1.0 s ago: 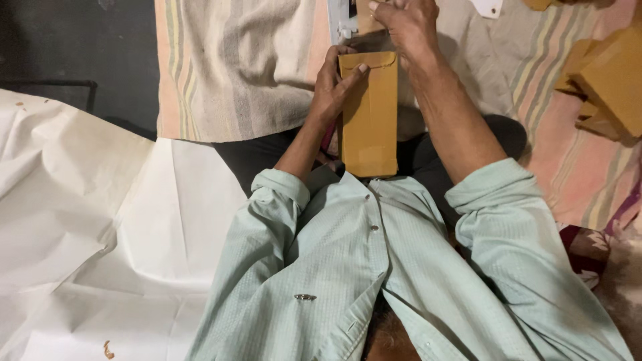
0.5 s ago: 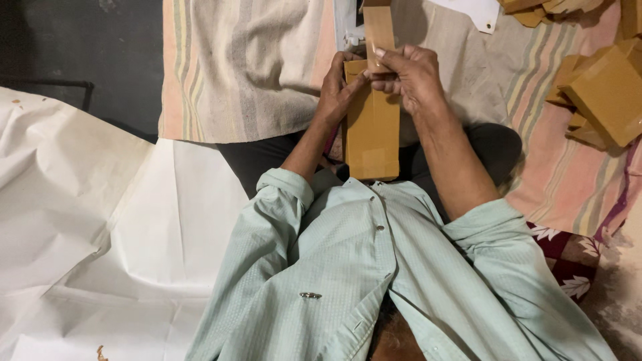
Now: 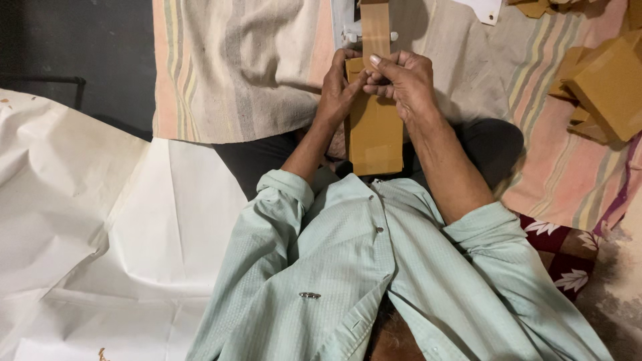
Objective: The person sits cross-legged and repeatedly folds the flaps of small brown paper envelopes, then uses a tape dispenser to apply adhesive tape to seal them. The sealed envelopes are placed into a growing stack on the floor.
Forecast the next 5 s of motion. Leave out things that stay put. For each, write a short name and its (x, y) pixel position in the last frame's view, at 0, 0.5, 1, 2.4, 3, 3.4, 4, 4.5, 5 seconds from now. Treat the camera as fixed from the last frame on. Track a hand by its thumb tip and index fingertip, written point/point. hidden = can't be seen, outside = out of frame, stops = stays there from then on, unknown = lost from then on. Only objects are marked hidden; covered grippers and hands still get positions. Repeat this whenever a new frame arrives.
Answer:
brown paper envelope box: (374, 116) (371, 112) (371, 112) (369, 113) (370, 118) (372, 118) (367, 126) (365, 126) (369, 123)
strip of brown adhesive tape: (376, 38) (377, 41) (374, 53) (381, 76) (377, 76) (377, 81) (370, 95) (364, 96) (365, 105)
left hand: (367, 71)/(359, 58) (365, 73)/(358, 58) (366, 74)/(358, 59) (366, 74)/(352, 60) (369, 85)/(351, 49) (371, 92)/(363, 51) (379, 77)/(356, 82) (368, 76)/(359, 81) (370, 82)/(359, 80)
right hand: (376, 58)/(378, 64) (376, 62)/(378, 68) (372, 63)/(376, 67) (380, 83)/(380, 89) (375, 79)/(377, 90) (374, 80)/(378, 92) (372, 91)/(375, 103) (366, 101)/(368, 107) (376, 129)/(380, 126)

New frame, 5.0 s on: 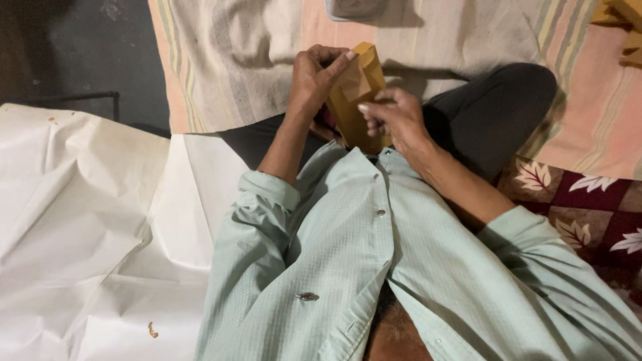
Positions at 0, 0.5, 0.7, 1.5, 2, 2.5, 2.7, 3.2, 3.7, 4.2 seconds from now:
brown paper envelope box: (358, 100) (366, 112) (363, 114) (353, 74) (357, 81) (377, 106) (400, 69) (382, 59) (369, 67) (373, 65)
left hand: (349, 56)/(342, 55) (362, 73)/(355, 78) (358, 76)/(356, 79) (306, 53)/(290, 50) (308, 61)/(302, 58) (339, 100)/(366, 109) (339, 101)/(350, 101) (341, 79)/(319, 51) (430, 85)/(411, 9) (441, 75)/(420, 19)
right hand: (367, 106)/(373, 101) (352, 103)/(359, 82) (356, 127)/(365, 108) (398, 72)/(406, 55) (406, 84)/(401, 59) (406, 92)/(412, 58) (448, 56)/(451, 31) (461, 46)/(453, 36) (436, 62)/(432, 60) (449, 57)/(444, 52)

